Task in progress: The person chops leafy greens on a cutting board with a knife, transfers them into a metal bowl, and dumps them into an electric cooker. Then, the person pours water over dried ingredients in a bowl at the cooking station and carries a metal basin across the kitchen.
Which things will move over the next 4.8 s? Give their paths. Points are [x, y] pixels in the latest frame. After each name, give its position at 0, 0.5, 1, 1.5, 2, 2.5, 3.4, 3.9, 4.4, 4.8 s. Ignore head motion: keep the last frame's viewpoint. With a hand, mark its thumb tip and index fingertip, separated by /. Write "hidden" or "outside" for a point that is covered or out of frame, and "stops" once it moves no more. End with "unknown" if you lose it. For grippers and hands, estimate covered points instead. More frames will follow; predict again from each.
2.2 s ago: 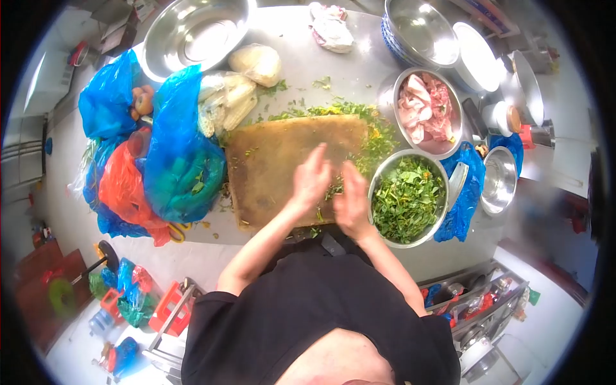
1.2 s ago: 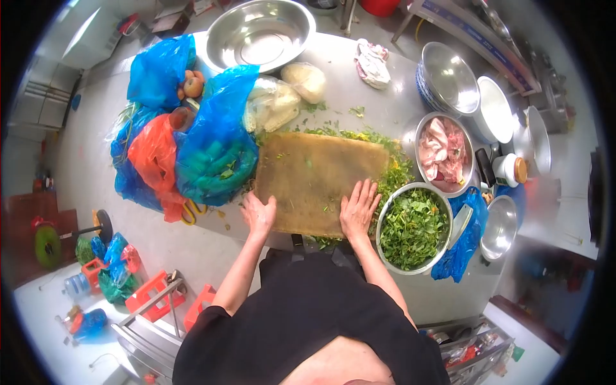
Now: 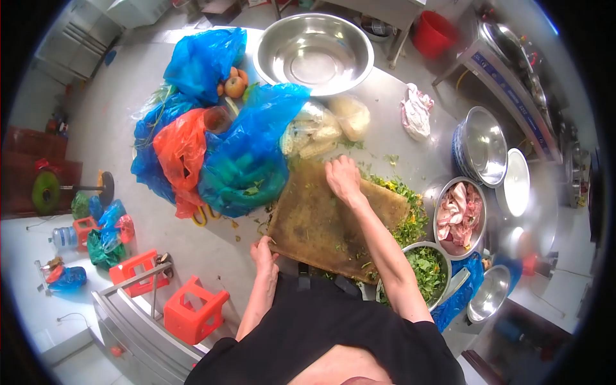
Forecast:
wooden cutting board: [332, 220] [330, 223] [331, 235] [331, 237] [342, 223] [371, 201] [301, 212] [183, 242] [223, 242] [256, 222]
left hand: [267, 236]/[265, 239] [275, 245]/[265, 247] [279, 255]/[270, 257] [270, 256]/[272, 266] [297, 260]/[298, 246] [350, 288]/[349, 259] [273, 271]/[276, 226] [139, 324]/[120, 280] [173, 306]/[162, 265] [215, 281]/[206, 237]
right hand: [327, 168]/[333, 169] [307, 174]/[312, 169] [301, 185]/[306, 181] [299, 188]/[306, 180] [344, 159]/[343, 154] [447, 154]/[426, 140] [399, 214]/[401, 206] [266, 249]/[265, 246] [285, 204]/[281, 199] [342, 182]/[345, 172]

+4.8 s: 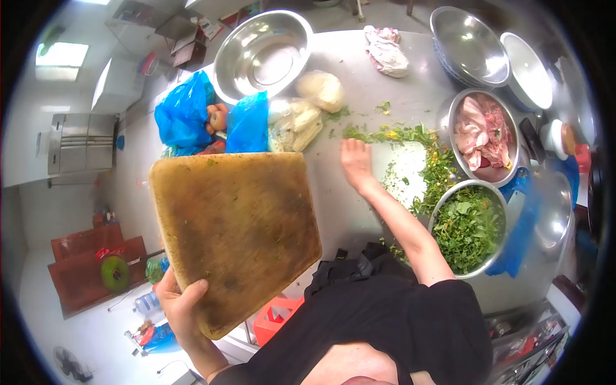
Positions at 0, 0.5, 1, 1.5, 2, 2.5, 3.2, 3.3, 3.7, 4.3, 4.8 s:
wooden cutting board: [236, 231] [261, 216] [271, 191] [279, 189] [287, 186] [294, 182] stops
steel bowl for greens: [468, 229] [468, 229] [468, 229] [468, 229] [468, 229] [468, 229] [469, 233] [472, 240] [446, 299] [432, 307] [407, 284]
pile of chopped leafy greens: [435, 162] [435, 162] [435, 168] [428, 171] [418, 178] stops
left hand: [202, 284]/[195, 255] [221, 255]/[218, 232] [220, 214]/[221, 195] [221, 203]/[225, 194] [229, 202]/[226, 199] [332, 216]/[336, 207] [381, 281]/[375, 276] [382, 273]/[377, 268] [353, 265]/[355, 263] [365, 299]/[380, 291] [372, 272]/[366, 250]
right hand: [345, 154]/[343, 145] [332, 147]/[323, 137] [348, 121]/[345, 112] [401, 179]/[403, 174] [445, 205]/[447, 194] [481, 274]/[497, 279] [459, 268]/[462, 262] [463, 279]/[466, 273] [439, 329]/[450, 316] [427, 334]/[438, 323] [411, 309]/[414, 306]

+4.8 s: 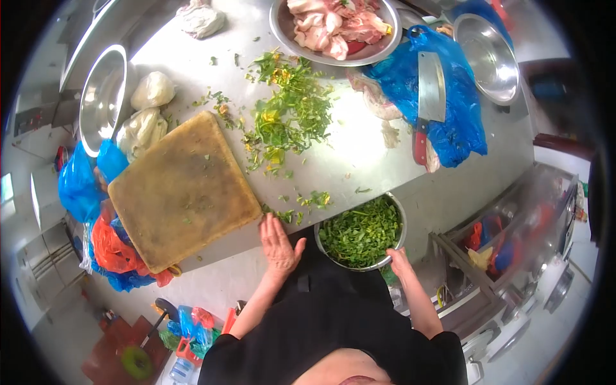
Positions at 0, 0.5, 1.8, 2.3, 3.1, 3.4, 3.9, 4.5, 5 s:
steel bowl for greens: [360, 228] [347, 217] [351, 220] [345, 220] stops
pile of chopped leafy greens: [291, 108] [291, 108] [298, 106] [312, 142] [344, 199] [348, 219] [342, 223] [351, 213] [355, 228]
left hand: [300, 238]/[271, 219] [339, 187]/[300, 153] [288, 51]/[275, 34] [309, 145]/[314, 126] [346, 245]/[354, 238] [344, 241]/[351, 219] [301, 85]/[263, 72] [354, 161]/[366, 147] [353, 251]/[365, 241]
right hand: [386, 251]/[389, 245] [369, 236]/[370, 223] [371, 243]/[374, 234] [366, 239]/[368, 234] [353, 249]/[356, 241] [353, 249]/[356, 239] [356, 249]/[360, 244] [357, 246]/[360, 242] [353, 249]/[356, 241]

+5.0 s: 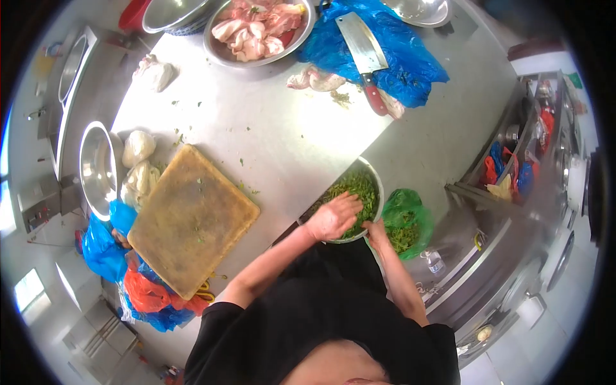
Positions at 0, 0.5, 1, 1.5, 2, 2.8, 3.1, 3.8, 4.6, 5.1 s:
steel bowl for greens: [343, 200] [346, 212] [393, 198] [513, 185] [552, 161] [577, 191] [582, 191] [586, 214] [581, 265] hidden
pile of chopped leafy greens: [350, 199] [347, 208] [389, 196] [503, 177] [543, 155] [576, 186] [582, 189] [588, 215] [584, 256] [586, 256]
large steel cooker lid: hidden hidden [563, 260] [563, 260] [563, 260] [563, 260] [564, 259] [563, 273] [564, 291] [562, 297]
left hand: [352, 220]/[360, 206] [366, 234]/[373, 226] [430, 222]/[442, 213] [484, 137]/[470, 118] [541, 154]/[540, 140] [583, 172]/[581, 172] [588, 174]/[585, 175] unknown
right hand: [361, 222]/[363, 213] [364, 244]/[364, 233] [396, 235]/[397, 225] [502, 220]/[501, 213] [549, 187]/[546, 181] [568, 241]/[568, 239] [572, 262]/[571, 265] [572, 279]/[569, 283] [573, 292]/[568, 293] [571, 295]/[568, 293]

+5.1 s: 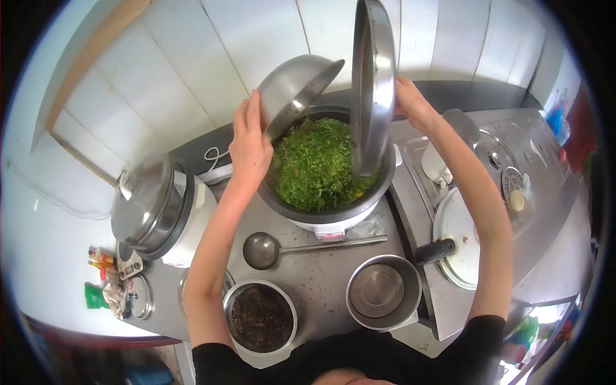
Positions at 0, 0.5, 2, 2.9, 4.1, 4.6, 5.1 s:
steel bowl for greens: [296, 94] [322, 129] [344, 153] [340, 154] [324, 155] [328, 150] [296, 124]
large steel cooker lid: [373, 85] [387, 92] [418, 88] [415, 97] [411, 88] [411, 79] [405, 89]
left hand: [257, 134]/[257, 93] [291, 147]/[297, 110] [311, 172]/[304, 139] [305, 168]/[299, 150] [294, 171]/[294, 174] [297, 171]/[297, 175] [257, 135]/[249, 124]
right hand: [382, 77]/[376, 87] [398, 78]/[389, 86] [434, 88]/[421, 92] [428, 89]/[415, 95] [427, 84]/[413, 90] [426, 70]/[412, 75] [422, 89]/[408, 92]

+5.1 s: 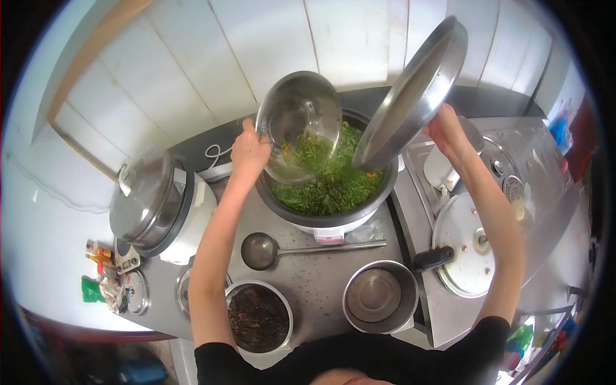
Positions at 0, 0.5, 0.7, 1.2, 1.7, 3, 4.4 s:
steel bowl for greens: [299, 126] [301, 120] [281, 131] [245, 211] [203, 280] [254, 300] outside
large steel cooker lid: [412, 94] [400, 97] [392, 98] [333, 109] [315, 160] [267, 206] hidden
left hand: [259, 136]/[251, 124] [265, 141]/[250, 119] [244, 154]/[233, 142] [216, 254]/[214, 246] [191, 326]/[192, 324] [240, 330]/[219, 316] outside
right hand: [429, 95]/[414, 98] [413, 98]/[402, 104] [405, 95]/[395, 101] [352, 88]/[354, 99] [315, 140]/[322, 135] [267, 249]/[253, 244] outside

